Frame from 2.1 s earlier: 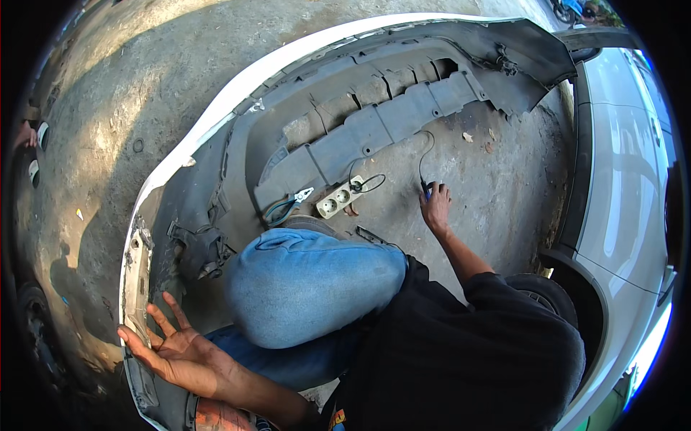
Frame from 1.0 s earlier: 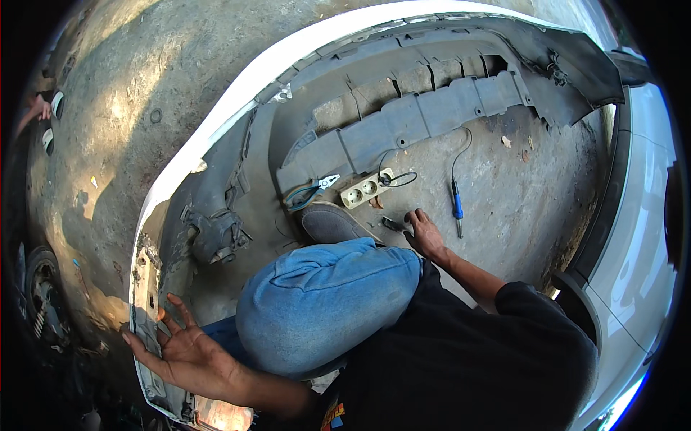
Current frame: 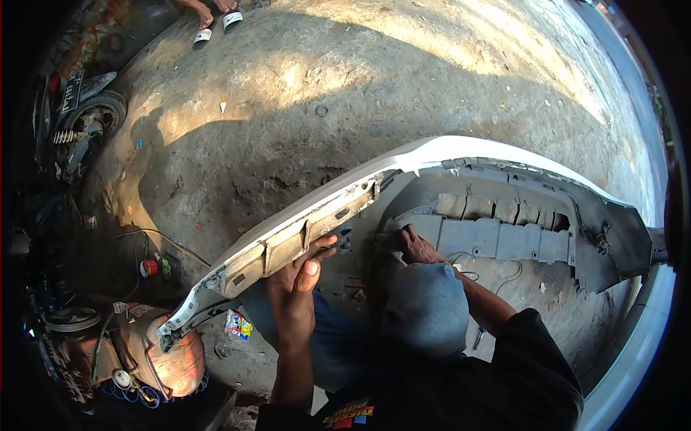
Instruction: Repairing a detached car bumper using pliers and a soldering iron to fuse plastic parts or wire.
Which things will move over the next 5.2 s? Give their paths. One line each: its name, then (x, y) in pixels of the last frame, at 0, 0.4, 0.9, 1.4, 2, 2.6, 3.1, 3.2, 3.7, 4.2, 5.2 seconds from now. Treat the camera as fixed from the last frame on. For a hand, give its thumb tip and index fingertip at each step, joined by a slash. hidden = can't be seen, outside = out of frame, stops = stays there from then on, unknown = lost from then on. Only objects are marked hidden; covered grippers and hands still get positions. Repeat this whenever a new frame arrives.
combination pliers with teal handles: (391, 239) (391, 239) (391, 239) (391, 239) (408, 250) (500, 229) (543, 228) (550, 228) (481, 282) (470, 285) (387, 239)
small piece of thin wire: hidden hidden hidden hidden hidden (450, 237) (386, 232) (385, 233) (380, 237) (387, 243) (345, 236)
left hand: (310, 264)/(302, 225) (309, 269)/(311, 227) (289, 294)/(289, 249) (291, 285)/(284, 246) (303, 277)/(299, 240) (452, 265)/(453, 225) (393, 239)/(421, 226) (379, 243)/(418, 228) (380, 245)/(396, 248) (390, 251)/(398, 247) (343, 258)/(345, 243)
right hand: (406, 255)/(401, 234) (409, 274)/(414, 249) (399, 297)/(393, 274) (409, 269)/(411, 257) (416, 257)/(421, 250) (453, 254)/(466, 215) (570, 234)/(544, 176) (563, 239)/(555, 188) (517, 267)/(512, 251) (484, 290)/(476, 273) (375, 282)/(365, 230)

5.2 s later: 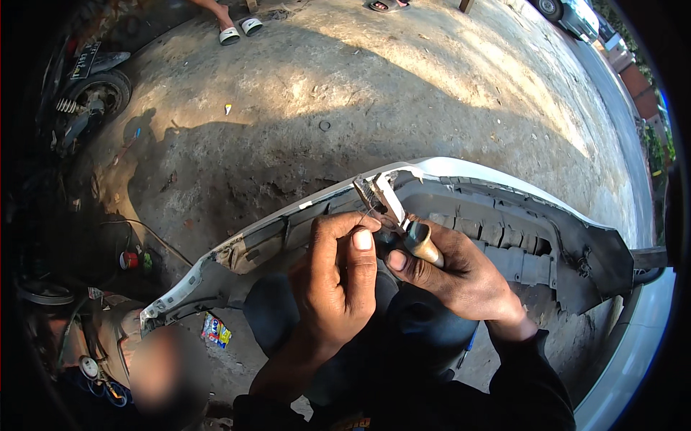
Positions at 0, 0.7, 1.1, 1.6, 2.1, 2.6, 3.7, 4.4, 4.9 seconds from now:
combination pliers with teal handles: (404, 223) (465, 206) (400, 226) (394, 235) (394, 239) (391, 241) (369, 281) (351, 285) (378, 267)
small piece of thin wire: (366, 218) (334, 223) (335, 215) (340, 219) (355, 220) hidden (323, 254) (318, 249) (315, 247)
left hand: (363, 238)/(365, 225) (333, 233)/(342, 237) (332, 227)/(349, 222) (334, 229)/(348, 231) (348, 226)/(362, 249) (358, 232)/(368, 244) (337, 267)/(365, 256) (300, 284)/(341, 271) (317, 252)/(353, 232)
right hand: (393, 261)/(378, 220) (454, 233)/(442, 184) (389, 261)/(372, 209) (383, 268)/(374, 213) (382, 277)/(370, 219) (375, 277)/(366, 215) (378, 311)/(372, 268) (370, 300)/(371, 244) (380, 290)/(366, 226)

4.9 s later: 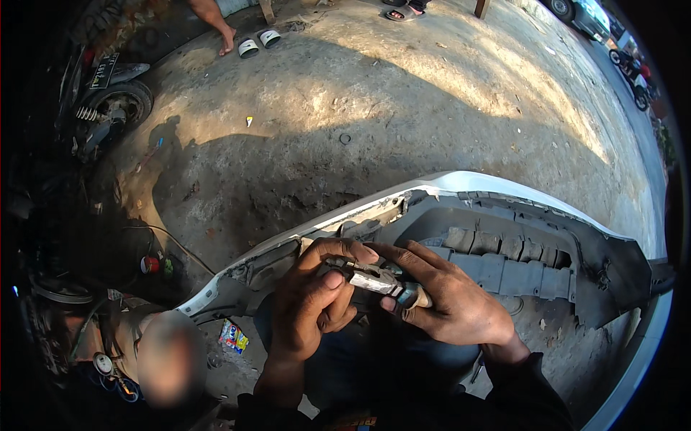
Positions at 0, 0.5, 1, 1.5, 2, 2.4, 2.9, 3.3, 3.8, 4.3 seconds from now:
combination pliers with teal handles: (391, 287) (394, 281) (359, 305) (368, 323) (416, 299) (428, 241) (423, 254) (422, 252) (398, 275) (396, 285)
small piece of thin wire: (329, 266) (339, 260) (295, 307) (335, 305) (372, 302) hidden hidden hidden (350, 272) (347, 286)
left hand: (329, 273)/(366, 253) (331, 268)/(360, 248) (280, 315)/(294, 273) (296, 340)/(280, 312) (345, 306)/(362, 296) (343, 331)/(335, 312) (272, 292)/(269, 275) (256, 295)/(246, 273) (358, 292)/(339, 264) (345, 297)/(336, 284)
right hand: (392, 309)/(381, 246) (391, 299)/(384, 253) (391, 310)/(380, 260) (393, 333)/(374, 296) (415, 316)/(397, 276) (438, 261)/(427, 223) (430, 261)/(416, 231) (429, 262)/(415, 232) (417, 286)/(396, 251) (413, 292)/(382, 255)

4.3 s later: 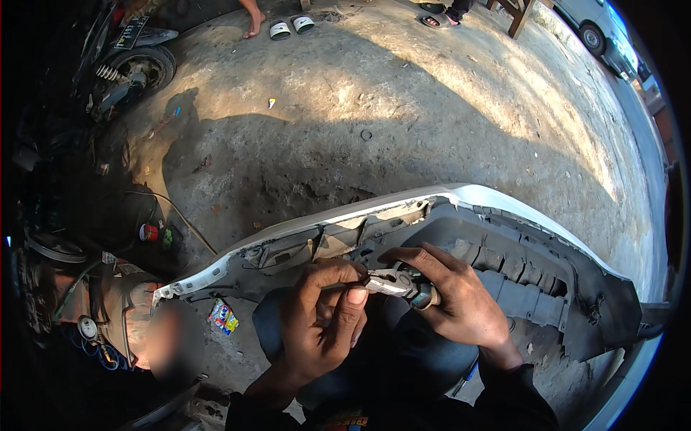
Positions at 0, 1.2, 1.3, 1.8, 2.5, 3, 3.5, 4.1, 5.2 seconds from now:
combination pliers with teal handles: (408, 288) (414, 291) (416, 288) (420, 276) (425, 275) (432, 279) (432, 278) (473, 207) (463, 199)
small piece of thin wire: (361, 282) (356, 298) (358, 294) (365, 272) (369, 273) (381, 281) (379, 279) (427, 201) (411, 204)
left hand: (361, 293)/(353, 279) (345, 302)/(345, 301) (345, 301)/(349, 299) (368, 305)/(350, 284) (370, 297)/(351, 278) (369, 293)/(364, 276) (371, 292)/(368, 277) (400, 225)/(410, 188) (418, 214)/(424, 212)
right hand: (423, 298)/(399, 256) (423, 304)/(409, 252) (426, 301)/(411, 254) (429, 294)/(419, 245) (432, 293)/(428, 243) (441, 295)/(433, 248) (449, 292)/(434, 246) (483, 216)/(476, 187) (478, 199)/(464, 177)

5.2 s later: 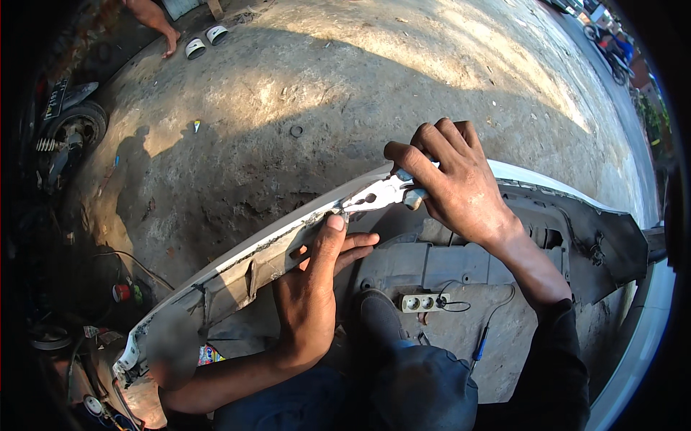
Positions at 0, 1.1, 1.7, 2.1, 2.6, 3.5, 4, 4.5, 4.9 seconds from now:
white car bumper: (399, 213) (399, 220) (397, 220) (400, 216) (415, 198) (410, 181) (410, 178) (329, 210) (392, 194)
combination pliers with teal handles: (397, 189) (409, 205) (405, 203) (423, 199) (428, 336) (413, 338) stops
left hand: (336, 228)/(354, 216) (339, 217)/(349, 209) (337, 217)/(354, 210) (338, 216)/(355, 207) (338, 215)/(352, 205) (336, 221)/(352, 214) (338, 216)/(349, 208) (341, 217)/(347, 208) (345, 216)/(352, 209)
right hand: (428, 177)/(398, 155) (428, 225)/(402, 180) (432, 221)/(398, 174) (432, 218)/(413, 170) (427, 346)/(428, 334) (371, 214)/(358, 195) (373, 211)/(362, 197) (366, 210)/(359, 190) (365, 211)/(352, 190)

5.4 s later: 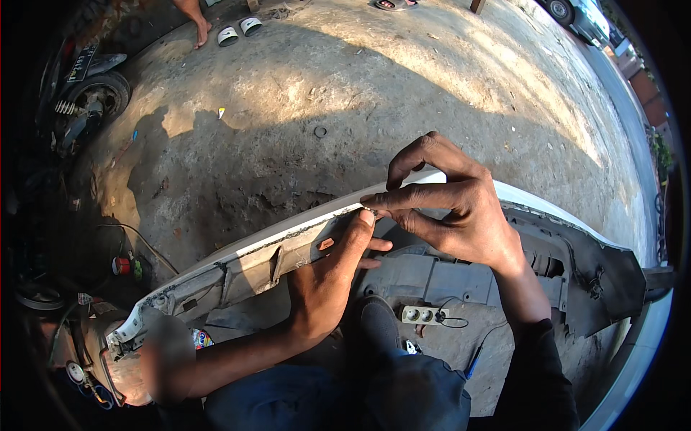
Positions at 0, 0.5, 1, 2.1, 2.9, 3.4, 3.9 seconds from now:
white car bumper: (426, 180) (431, 180) (422, 192) (370, 207) (428, 212) stops
small piece of thin wire: (366, 206) (372, 203) hidden hidden (430, 240) (399, 268) (400, 272)
left hand: (370, 216)/(376, 210) (369, 213)/(376, 206) (360, 242)/(373, 231) (372, 259)/(373, 244) (416, 287)/(417, 275) (397, 283)/(394, 270) (388, 272)/(401, 281)
right hand: (401, 221)/(384, 204) (409, 218)/(391, 197) (435, 141)/(436, 139) (379, 179)/(376, 176) (440, 236)/(438, 220) (413, 274)/(404, 263) (406, 274)/(402, 261)

